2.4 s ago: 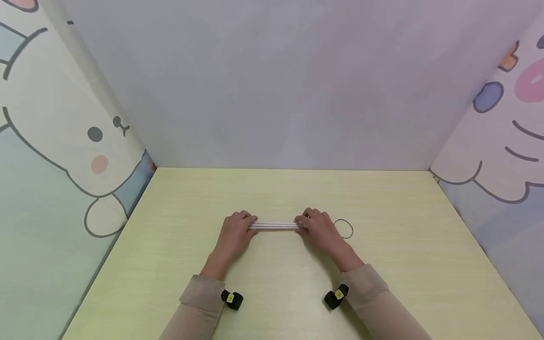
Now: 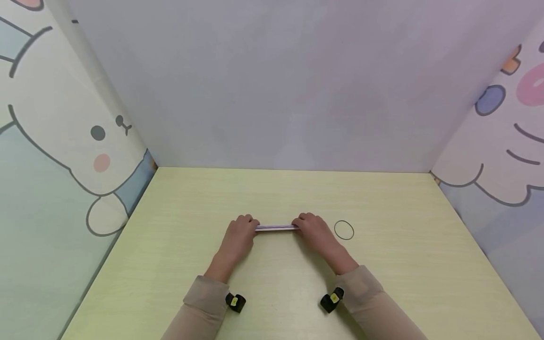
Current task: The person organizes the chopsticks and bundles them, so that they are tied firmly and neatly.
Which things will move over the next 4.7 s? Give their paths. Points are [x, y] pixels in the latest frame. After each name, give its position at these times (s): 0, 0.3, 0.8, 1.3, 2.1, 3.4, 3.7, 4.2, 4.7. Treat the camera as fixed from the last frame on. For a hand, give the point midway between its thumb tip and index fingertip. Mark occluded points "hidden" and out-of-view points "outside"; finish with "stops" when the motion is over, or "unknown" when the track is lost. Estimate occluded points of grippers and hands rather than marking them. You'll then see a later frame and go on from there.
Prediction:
bunch of pastel chopsticks: [275, 229] [275, 228] [275, 229] [274, 226] [273, 219] [269, 218] [269, 220] [266, 219] [265, 219]
left hand: [255, 233] [254, 232] [252, 232] [251, 228] [250, 213] [250, 212] [249, 213] [244, 213] [242, 213]
right hand: [295, 230] [295, 230] [295, 231] [294, 229] [296, 220] [307, 198] [301, 206] [315, 205] [330, 212]

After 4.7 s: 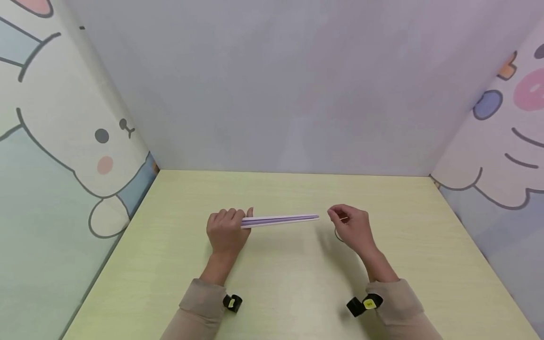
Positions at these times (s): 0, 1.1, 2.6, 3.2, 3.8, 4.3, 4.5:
dark blue elastic band: [342, 233] [343, 230] [316, 232] [314, 226] [310, 232] [311, 230] [315, 232]
right hand: [331, 214] [344, 243] [318, 248] [304, 250] [313, 240] [309, 236] [310, 236]

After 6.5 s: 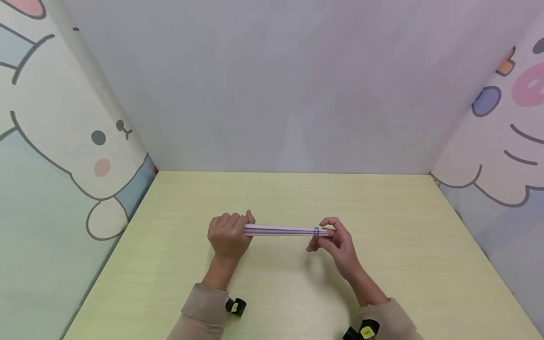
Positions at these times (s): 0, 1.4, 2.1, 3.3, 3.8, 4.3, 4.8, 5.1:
right hand: [322, 236] [317, 235] [315, 235] [313, 239] [327, 231] [319, 233] [313, 239] [309, 240]

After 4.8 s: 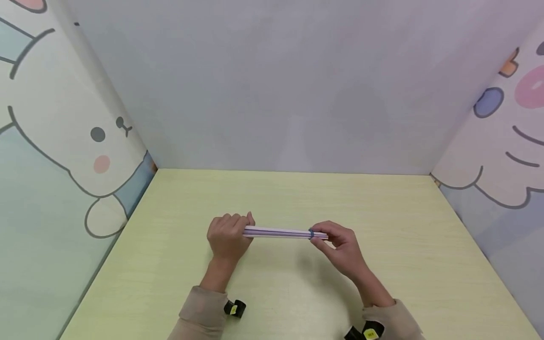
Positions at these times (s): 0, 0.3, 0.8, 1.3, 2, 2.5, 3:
right hand: [314, 240] [309, 241] [316, 237] [308, 242] [311, 242] [303, 247] [307, 244]

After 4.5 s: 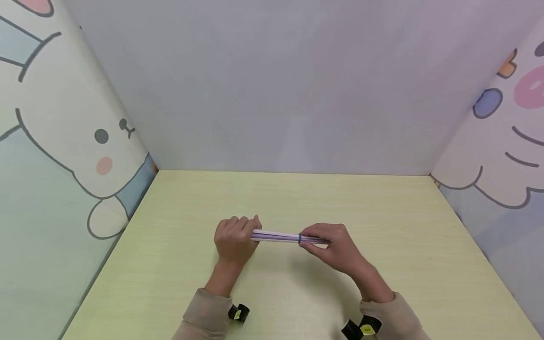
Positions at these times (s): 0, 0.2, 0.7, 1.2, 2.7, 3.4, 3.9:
left hand: [251, 224] [252, 225] [255, 225] [253, 225] [260, 227] stops
right hand: [301, 245] [298, 246] [296, 245] [299, 244] [290, 244] stops

